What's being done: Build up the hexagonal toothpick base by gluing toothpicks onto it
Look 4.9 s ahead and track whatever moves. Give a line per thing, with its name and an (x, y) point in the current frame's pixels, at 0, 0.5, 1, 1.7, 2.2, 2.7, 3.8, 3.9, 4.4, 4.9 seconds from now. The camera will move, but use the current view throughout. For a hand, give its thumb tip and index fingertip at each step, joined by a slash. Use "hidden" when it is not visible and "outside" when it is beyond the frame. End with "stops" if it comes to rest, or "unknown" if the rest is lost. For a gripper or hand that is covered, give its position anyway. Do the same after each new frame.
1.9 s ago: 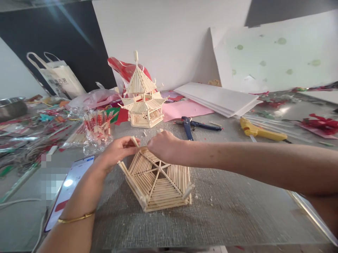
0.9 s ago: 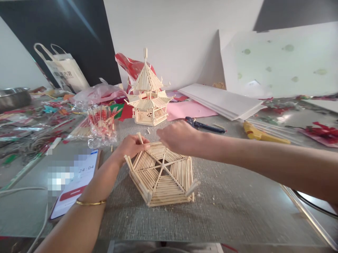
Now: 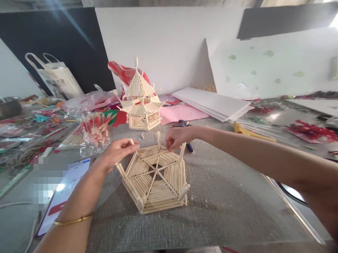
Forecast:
left hand: (139, 146)/(139, 145) (138, 147)/(138, 145) (139, 147)/(139, 146) (140, 147)/(140, 147) (140, 147)/(140, 146) (141, 147)/(141, 147) (143, 152)/(141, 148) stops
right hand: (171, 153)/(170, 151) (173, 148)/(172, 147) (172, 146)/(172, 145) (171, 147)/(170, 146) (171, 147)/(171, 146) (171, 147)/(171, 147) (171, 149)/(172, 150) stops

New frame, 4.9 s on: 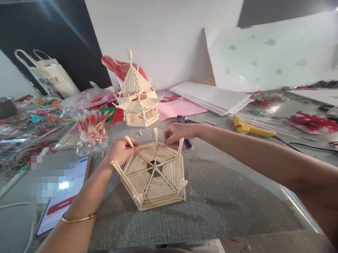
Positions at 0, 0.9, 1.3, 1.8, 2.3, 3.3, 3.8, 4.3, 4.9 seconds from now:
short wooden stick: (148, 143) (148, 143) (148, 143) (148, 143) (148, 143) (149, 143) (148, 144) (173, 121) (197, 181)
right hand: (167, 146)/(168, 144) (165, 146)/(167, 145) (164, 146)/(166, 146) (163, 145)/(166, 145) (161, 147)/(162, 147) (160, 145)/(164, 147) (163, 144)/(167, 146) (184, 123)/(188, 125) (231, 191)/(223, 189)

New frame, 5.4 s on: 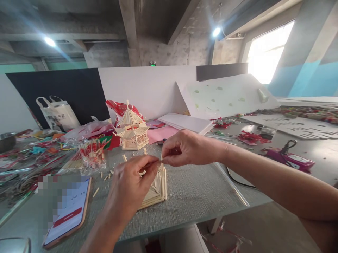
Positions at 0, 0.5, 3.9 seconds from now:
short wooden stick: (160, 161) (160, 165) (186, 173)
left hand: (160, 165)/(161, 164) (159, 169)/(159, 170) (188, 179)/(187, 187)

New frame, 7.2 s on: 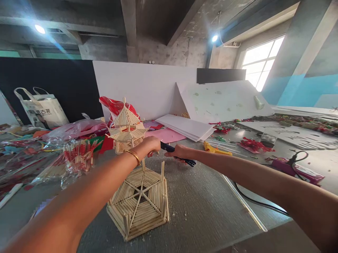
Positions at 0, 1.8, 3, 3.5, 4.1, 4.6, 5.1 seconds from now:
hexagonal toothpick base: (140, 200) (140, 200) (140, 200) (140, 200) (140, 200) (140, 200) (138, 192)
short wooden stick: hidden hidden (196, 110) (185, 130) (174, 152) (173, 183) (165, 168)
blue-handled cutting pliers: (174, 151) (166, 148) (171, 150) stops
left hand: (160, 154)/(158, 151) (160, 143)/(158, 142) unknown
right hand: (164, 155)/(175, 157) (164, 153)/(172, 151) (195, 117)/(193, 117) (148, 148)/(148, 153) (170, 153)/(175, 158) (168, 181)/(172, 187) (162, 170)/(163, 172)

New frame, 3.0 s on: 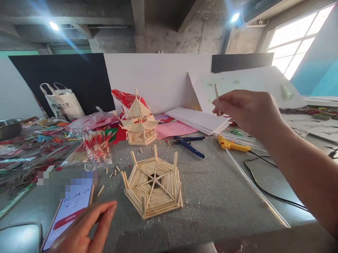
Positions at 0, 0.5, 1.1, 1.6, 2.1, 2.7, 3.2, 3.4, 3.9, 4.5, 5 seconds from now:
hexagonal toothpick base: (154, 186) (154, 186) (154, 186) (154, 186) (152, 180) (157, 175) (155, 171) stops
short wooden stick: (217, 98) (202, 121) (188, 143) (188, 174) (179, 159) (170, 146) (178, 132) (193, 153) (188, 176) (191, 145) (180, 178)
right hand: (215, 106)/(213, 107) (162, 139)/(162, 143) (185, 144)/(190, 150) (183, 172)/(186, 178) (175, 161)/(177, 163) (167, 146)/(170, 150) (173, 128)/(173, 131) (190, 150)/(190, 154) (185, 172)/(184, 179) (188, 145)/(189, 147) (176, 187)/(174, 186)

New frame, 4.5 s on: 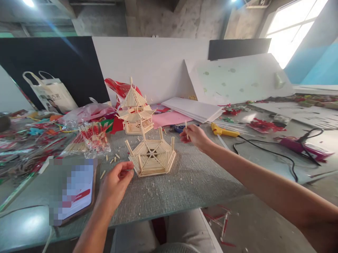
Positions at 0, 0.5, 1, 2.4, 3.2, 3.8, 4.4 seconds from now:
hexagonal toothpick base: (152, 157) (152, 157) (152, 157) (152, 157) (151, 158) (150, 160) (152, 164)
short wooden stick: (186, 131) (176, 160) (174, 158) (190, 140) (178, 144) (189, 143) (187, 161)
left hand: (134, 170)/(133, 166) (147, 165)/(147, 165) (147, 182)/(148, 179) (125, 169)/(124, 161) (127, 172)/(129, 167) (124, 163)/(126, 158) (133, 152)/(133, 147)
right hand: (183, 131)/(184, 133) (172, 167)/(170, 167) (171, 166)/(168, 167) (192, 145)/(190, 154) (171, 144)/(171, 148) (180, 143)/(182, 148) (178, 158)/(179, 162)

